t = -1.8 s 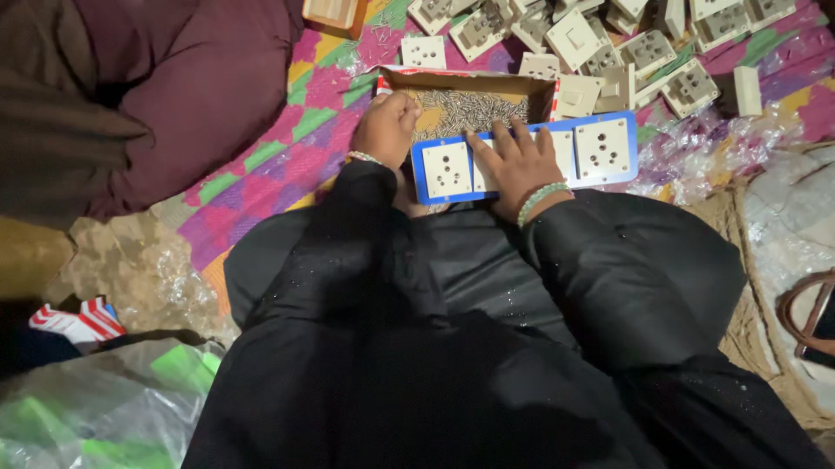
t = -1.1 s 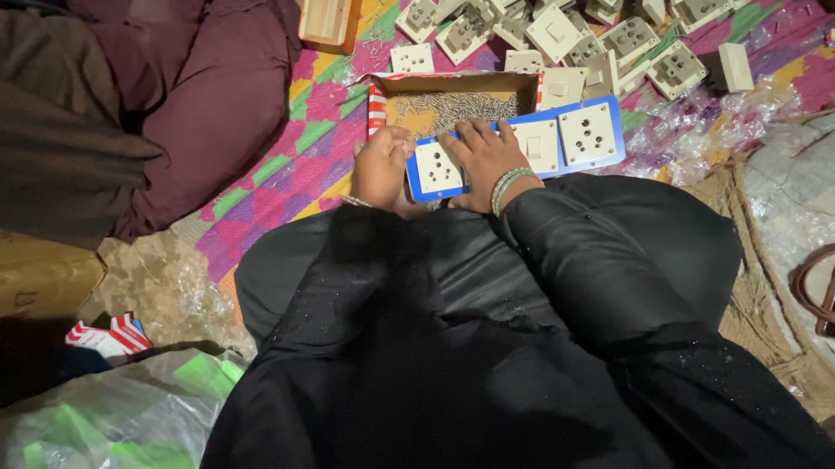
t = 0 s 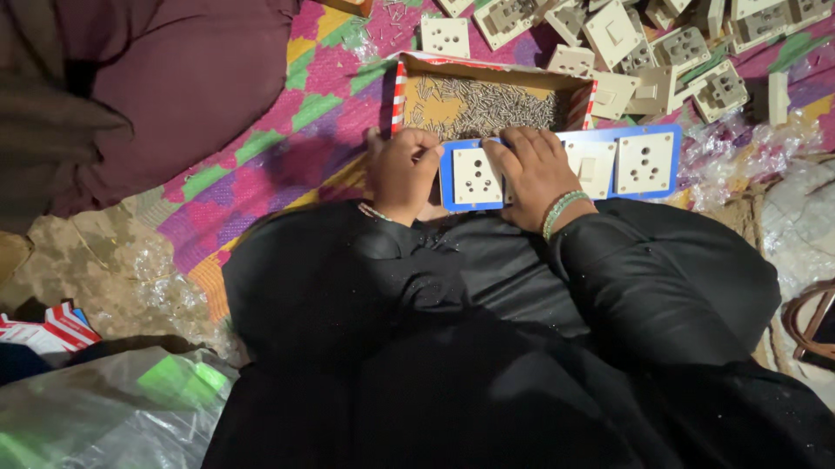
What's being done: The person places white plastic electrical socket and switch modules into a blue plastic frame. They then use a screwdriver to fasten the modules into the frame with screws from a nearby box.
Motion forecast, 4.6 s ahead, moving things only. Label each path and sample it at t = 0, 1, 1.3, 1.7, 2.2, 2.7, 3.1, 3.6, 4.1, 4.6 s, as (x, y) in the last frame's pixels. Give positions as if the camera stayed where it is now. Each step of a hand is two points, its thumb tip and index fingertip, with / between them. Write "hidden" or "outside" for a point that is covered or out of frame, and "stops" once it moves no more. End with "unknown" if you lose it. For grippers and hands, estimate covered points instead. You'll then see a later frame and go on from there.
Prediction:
blue switchboard with white sockets and switches: (561, 168) (558, 168) (560, 166) (553, 168) (550, 170) (550, 165) (566, 157) (735, 160) (782, 151) (767, 148)
left hand: (439, 148)/(433, 147) (418, 126)/(425, 116) (403, 127)/(384, 107) (397, 99)/(395, 96) (335, 172)/(327, 170) (386, 160)/(374, 149) (422, 211)/(410, 208) (430, 274)/(422, 274) (447, 195)/(460, 208) (453, 162)/(447, 160)
right hand: (506, 210)/(489, 140) (497, 207)/(491, 133) (498, 207)/(491, 131) (489, 206)/(496, 126) (488, 209)/(492, 122) (494, 199)/(478, 120) (519, 184)/(502, 102) (646, 172)/(707, 82) (704, 162)/(775, 116) (700, 167)/(775, 103)

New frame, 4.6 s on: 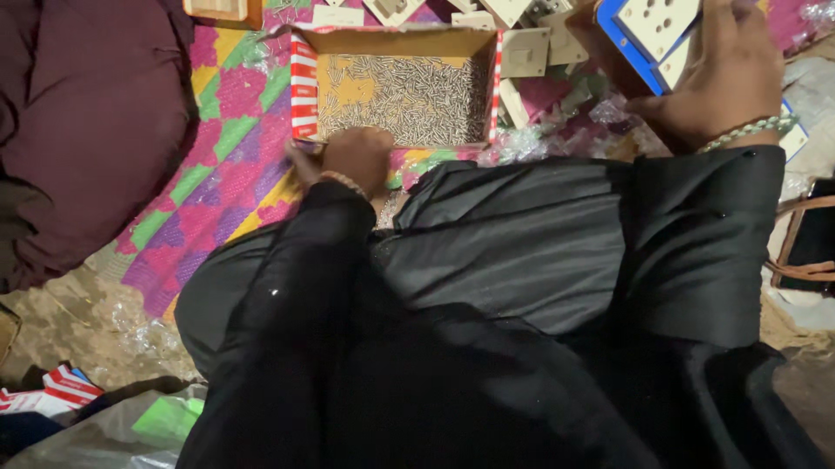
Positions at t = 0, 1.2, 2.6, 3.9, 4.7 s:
blue switchboard with white sockets and switches: (698, 68) (539, 74) (438, 112) (425, 114) (425, 114)
left hand: (385, 147)/(379, 145) (374, 150)/(375, 147) (392, 340)/(395, 297) (410, 298)/(410, 294) (405, 307)/(404, 299)
right hand: (639, 101)/(704, 11) (480, 140)/(453, 32) (424, 198)/(402, 142) (443, 327)/(407, 293) (444, 331)/(413, 292)

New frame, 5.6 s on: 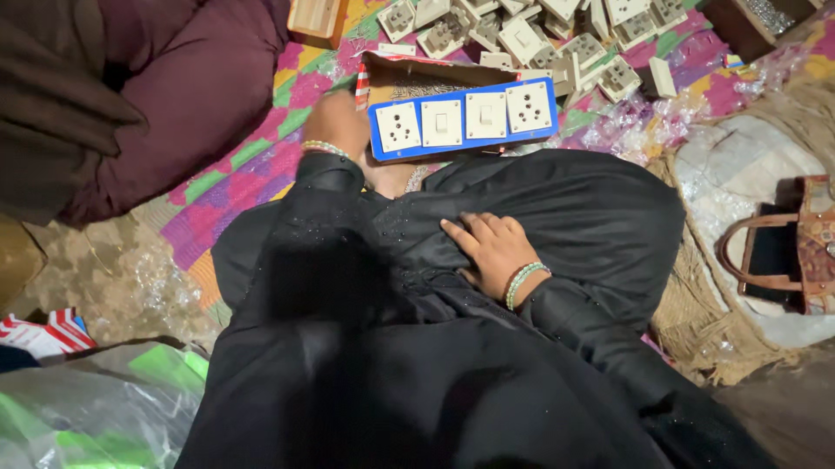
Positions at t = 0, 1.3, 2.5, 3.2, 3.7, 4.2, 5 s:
wooden-handled screwdriver: hidden hidden (377, 265) (405, 229) (389, 172) (363, 96) (372, 105)
left hand: (360, 117)/(352, 114) (376, 197)/(362, 192) (441, 220)/(430, 223) (392, 189)/(403, 177) (381, 168)/(385, 168) (368, 96)/(366, 92) (382, 112)/(377, 105)
right hand: (463, 274)/(444, 220) (448, 273)/(444, 222) (448, 269)/(445, 232) (419, 241)/(420, 239) (416, 187)/(421, 189) (418, 152)/(412, 88) (413, 150)/(411, 99)

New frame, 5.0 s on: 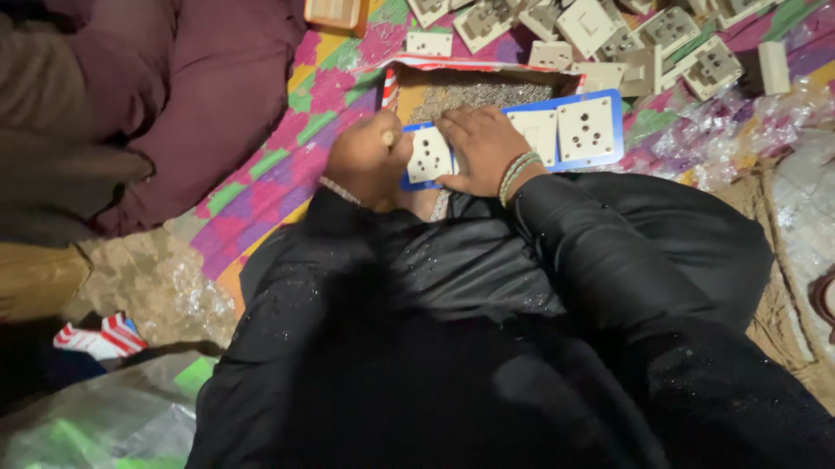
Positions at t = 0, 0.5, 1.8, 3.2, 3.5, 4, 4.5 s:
wooden-handled screwdriver: (393, 138) (385, 146) (390, 200) (374, 193) (396, 196) (402, 190) (349, 172)
left hand: (404, 147)/(399, 137) (400, 141)/(391, 142) (412, 190)/(398, 193) (389, 189)/(381, 188) (417, 191)/(409, 188) (418, 162)/(415, 181) (371, 150)/(374, 170)

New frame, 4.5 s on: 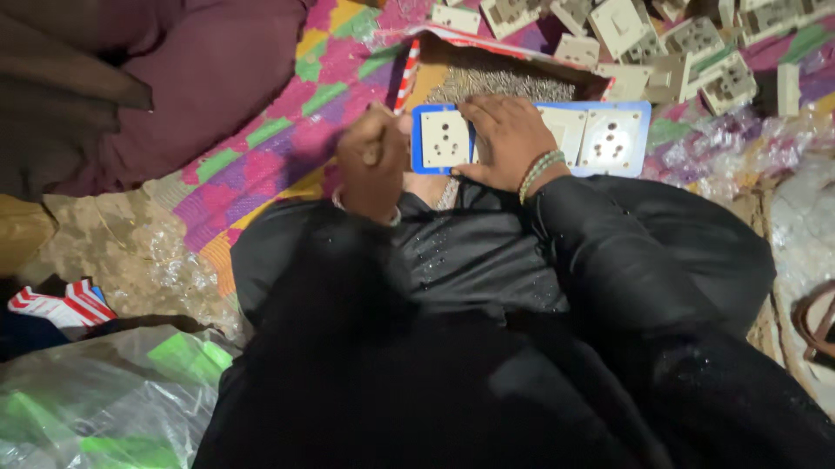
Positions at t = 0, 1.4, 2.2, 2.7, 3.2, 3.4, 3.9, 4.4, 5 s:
wooden-handled screwdriver: (376, 143) (449, 180) (432, 111) (460, 118) (465, 118) (470, 119) (332, 122) hidden hidden
left hand: (404, 121)/(403, 144) (486, 166)/(474, 150) (467, 86)/(463, 111) (488, 104)/(484, 99) (494, 98)/(483, 111) (504, 106)/(491, 118) (350, 122)/(337, 125) (332, 145)/(322, 135) (432, 175)/(417, 95)
right hand: (460, 172)/(463, 105) (469, 163)/(460, 107) (469, 168)/(481, 94) (469, 168)/(479, 102) (467, 169)/(478, 108) (469, 166)/(477, 113) (474, 170)/(480, 85) (539, 180)/(568, 85) (505, 184)/(512, 101)

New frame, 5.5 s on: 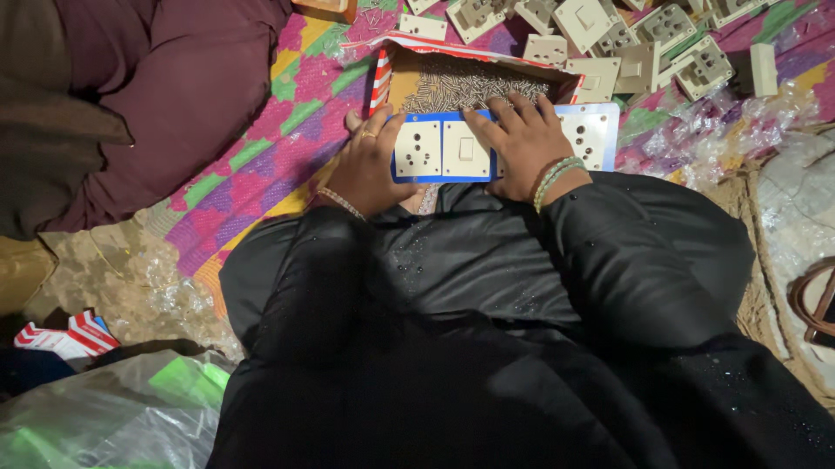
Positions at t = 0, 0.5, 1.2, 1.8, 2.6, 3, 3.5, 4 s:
blue switchboard with white sockets and switches: (502, 143) (531, 136) (537, 137) stops
left hand: (417, 190)/(402, 113) (425, 139)/(418, 93) (425, 93)/(428, 91) (413, 118)/(415, 110) (437, 149)/(431, 128) (424, 96)/(422, 86) (417, 107)/(419, 103) (398, 115)/(404, 103)
right hand: (489, 189)/(467, 110) (518, 173)/(499, 94) (531, 171)/(501, 100) (490, 190)/(465, 104) stops

